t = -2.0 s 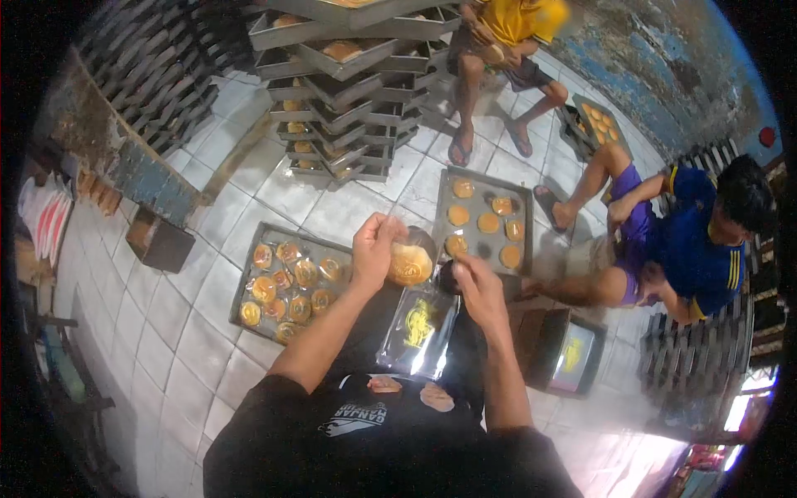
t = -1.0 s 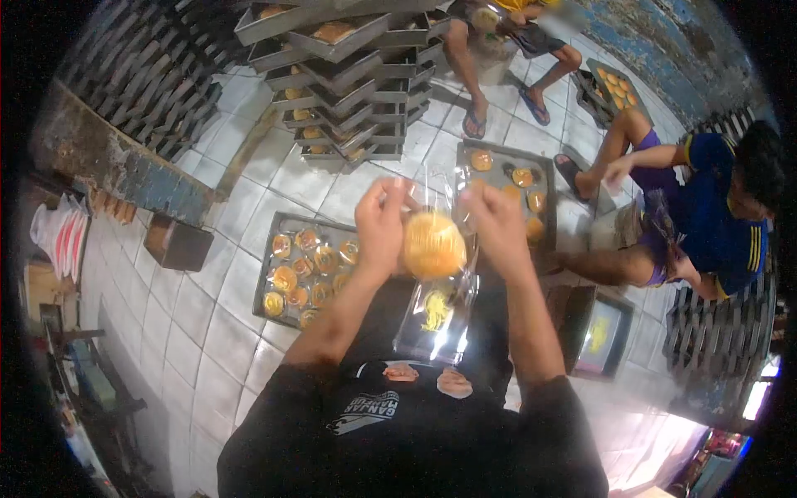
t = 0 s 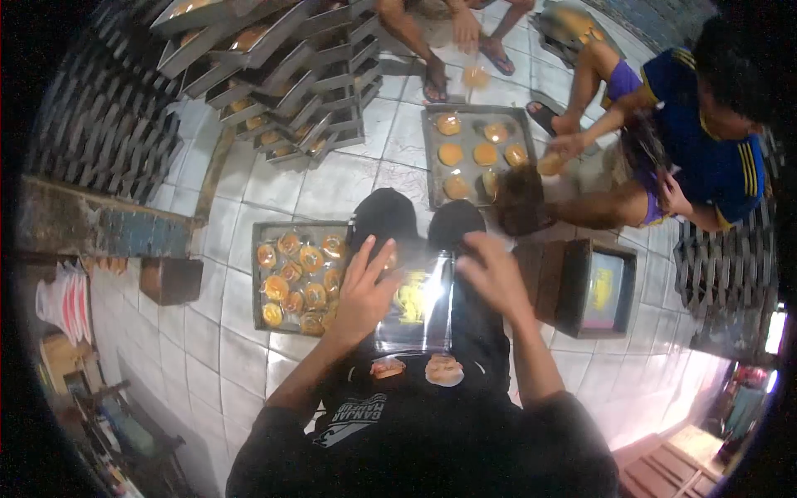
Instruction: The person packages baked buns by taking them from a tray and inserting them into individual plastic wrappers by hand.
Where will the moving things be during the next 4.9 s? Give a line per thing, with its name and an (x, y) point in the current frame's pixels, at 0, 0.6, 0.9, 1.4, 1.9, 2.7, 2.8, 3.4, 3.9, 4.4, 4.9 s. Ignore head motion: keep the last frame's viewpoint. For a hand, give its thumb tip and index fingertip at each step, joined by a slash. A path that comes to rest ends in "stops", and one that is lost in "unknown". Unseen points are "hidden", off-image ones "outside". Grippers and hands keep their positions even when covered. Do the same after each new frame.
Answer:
round golden bun: (451, 154) (451, 154) (451, 154) (446, 159) (458, 136) (371, 228) (376, 205) (386, 185) (371, 191) (408, 223) (399, 223)
clear printed plastic wrapper: (415, 299) (361, 257) (371, 274) (333, 271) (343, 250) (379, 198) (386, 193) (400, 182) (381, 191) (413, 214) (403, 221)
left hand: (397, 286)/(400, 271) (361, 232)/(368, 239) (367, 202)/(373, 209) (346, 216)/(332, 199) (362, 205)/(359, 204) (346, 210)/(374, 204) (356, 227)/(373, 213) (325, 193)/(369, 176) (311, 202)/(344, 184) (341, 214)/(362, 210) (337, 244)/(342, 248)
right hand: (463, 266)/(474, 237) (493, 225)/(500, 219) (466, 169)/(469, 173) (447, 150)/(455, 156) (471, 130)/(464, 130) (376, 282)/(360, 249) (379, 266)/(358, 233) (360, 302)/(362, 293) (363, 331)/(381, 319) (396, 216)/(401, 215) (412, 236)/(415, 253)

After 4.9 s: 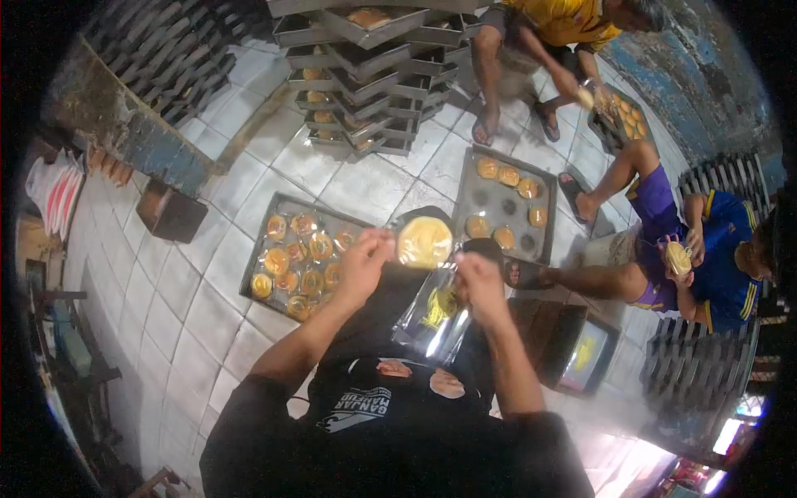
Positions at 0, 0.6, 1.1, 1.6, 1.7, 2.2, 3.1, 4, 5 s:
round golden bun: (425, 242) (456, 235) (482, 229) stops
clear printed plastic wrapper: (425, 242) (456, 235) (482, 229) stops
left hand: (389, 240)/(390, 246) (434, 293)/(430, 284) (418, 303)/(420, 280) (422, 262)/(419, 225) (450, 289)/(452, 220) (603, 412)/(629, 387) (427, 299)/(440, 268) stops
right hand: (458, 257)/(455, 272) (495, 266)/(506, 252) (490, 287)/(484, 275) (446, 291)/(449, 287) (446, 293)/(450, 289) (441, 292)/(451, 270) (479, 264)/(483, 252) (486, 267)/(486, 258) (488, 264)/(489, 254)

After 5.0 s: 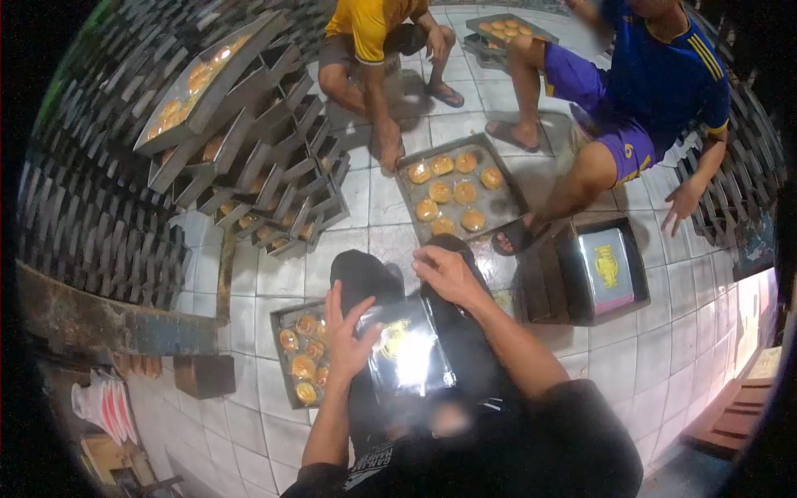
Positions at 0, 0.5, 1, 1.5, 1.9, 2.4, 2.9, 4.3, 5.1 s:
round golden bun: hidden hidden hidden hidden hidden hidden (510, 171) (510, 171) (483, 201)
clear printed plastic wrapper: hidden hidden hidden hidden hidden hidden hidden (390, 345) (364, 250)
left hand: (378, 329)/(372, 302) (377, 329)/(369, 304) (375, 330)/(366, 305) (373, 329)/(365, 306) (370, 330)/(361, 306) (369, 330)/(361, 308) (371, 329)/(363, 306) (390, 377)/(395, 357) (345, 253)/(355, 256)
right hand: (417, 265)/(418, 254) (417, 265)/(418, 257) (418, 266)/(418, 258) (415, 267)/(416, 260) (415, 268)/(416, 260) (416, 270)/(417, 261) (417, 267)/(418, 259) (431, 349)/(427, 340) (474, 199)/(486, 199)

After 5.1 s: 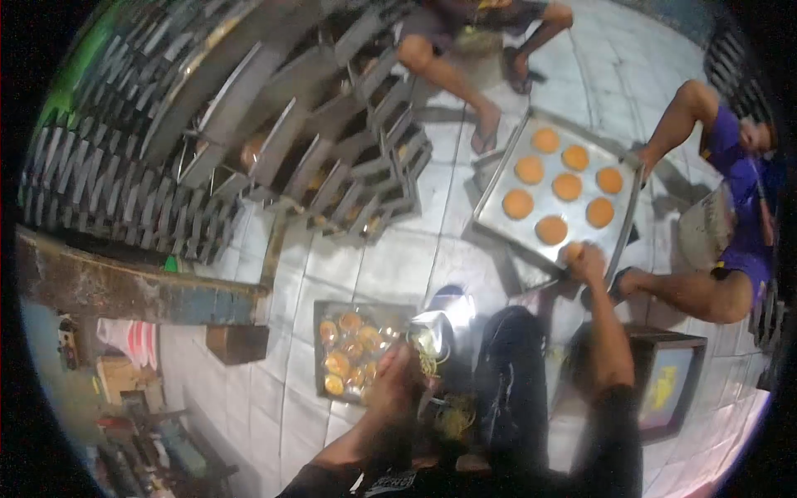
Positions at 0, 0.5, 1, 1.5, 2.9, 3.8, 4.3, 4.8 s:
round golden bun: (574, 254) (494, 364) (412, 360) (416, 321) (459, 341) (509, 311) (594, 249) (594, 249)
clear printed plastic wrapper: (430, 342) (418, 280) (440, 291) (439, 290) (466, 323) (511, 308) (594, 249) (594, 249)
left hand: (406, 344)/(417, 346) (388, 317)/(402, 312) (379, 353)/(407, 352) (365, 344)/(394, 324) (379, 369)/(401, 367) (423, 372)/(422, 354) (431, 433)/(446, 429) (428, 444)/(429, 422)
right hand: (566, 250)/(578, 250) (488, 417)/(502, 384) (404, 437)/(390, 425) (404, 441)/(393, 426) (436, 380)/(444, 376) (487, 379)/(506, 352) (479, 444)/(481, 427) (461, 476)/(452, 467)

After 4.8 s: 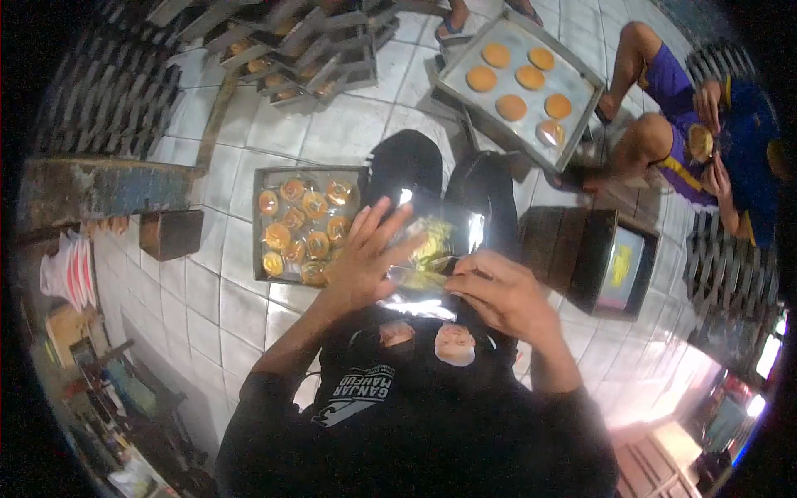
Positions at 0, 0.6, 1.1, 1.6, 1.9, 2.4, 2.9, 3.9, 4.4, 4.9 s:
round golden bun: (511, 107) (511, 107) (491, 92) (430, 182) (405, 178) (397, 135) (360, 129) (360, 139) (353, 140) (369, 138)
clear printed plastic wrapper: (430, 253) (401, 139) (406, 142) (409, 127) (410, 144) (399, 132) (365, 140) (360, 156) (357, 160) (371, 156)
left hand: (409, 271)/(415, 233) (377, 155)/(385, 155) (369, 158)/(377, 159) (391, 115)/(400, 117) (380, 144)/(408, 142) (369, 134)/(392, 115) (314, 127)/(365, 107) (318, 131)/(358, 114) (312, 135)/(355, 115) (325, 132)/(367, 114)
right hand: (463, 294)/(453, 280) (528, 109)/(528, 118) (490, 92)/(505, 88) (458, 204)/(453, 176) (419, 219)/(413, 183) (417, 181)/(398, 145) (377, 331)/(385, 320) (397, 243)/(401, 231) (411, 246)/(418, 231) (405, 230)/(416, 216)

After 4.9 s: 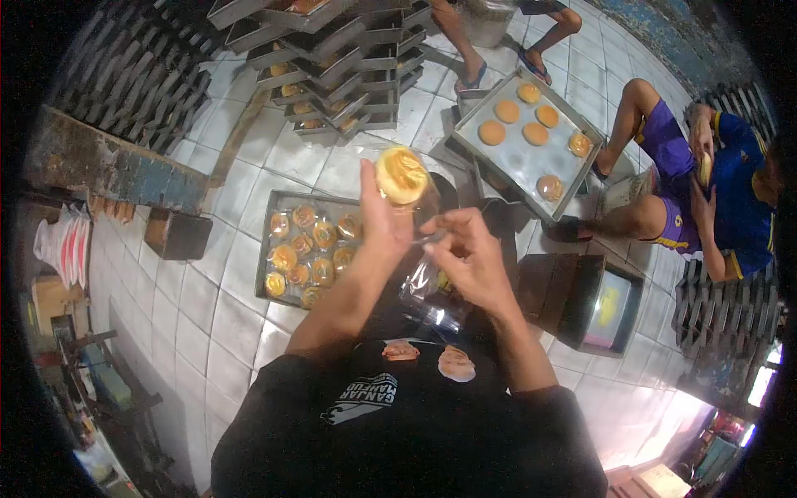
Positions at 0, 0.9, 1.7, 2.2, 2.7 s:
round golden bun: (401, 174) (429, 228) (488, 169) (551, 155) (551, 155)
clear printed plastic wrapper: (405, 188) (429, 218) (488, 169) (551, 155) (551, 155)
left hand: (364, 163)/(401, 154) (410, 167)/(419, 180) (433, 173)/(437, 163) (435, 271)/(436, 258) (407, 284)/(422, 264)
right hand: (429, 251)/(438, 241) (456, 185)/(463, 190) (510, 195)/(508, 198) (513, 255)/(522, 235) (461, 287)/(473, 253)

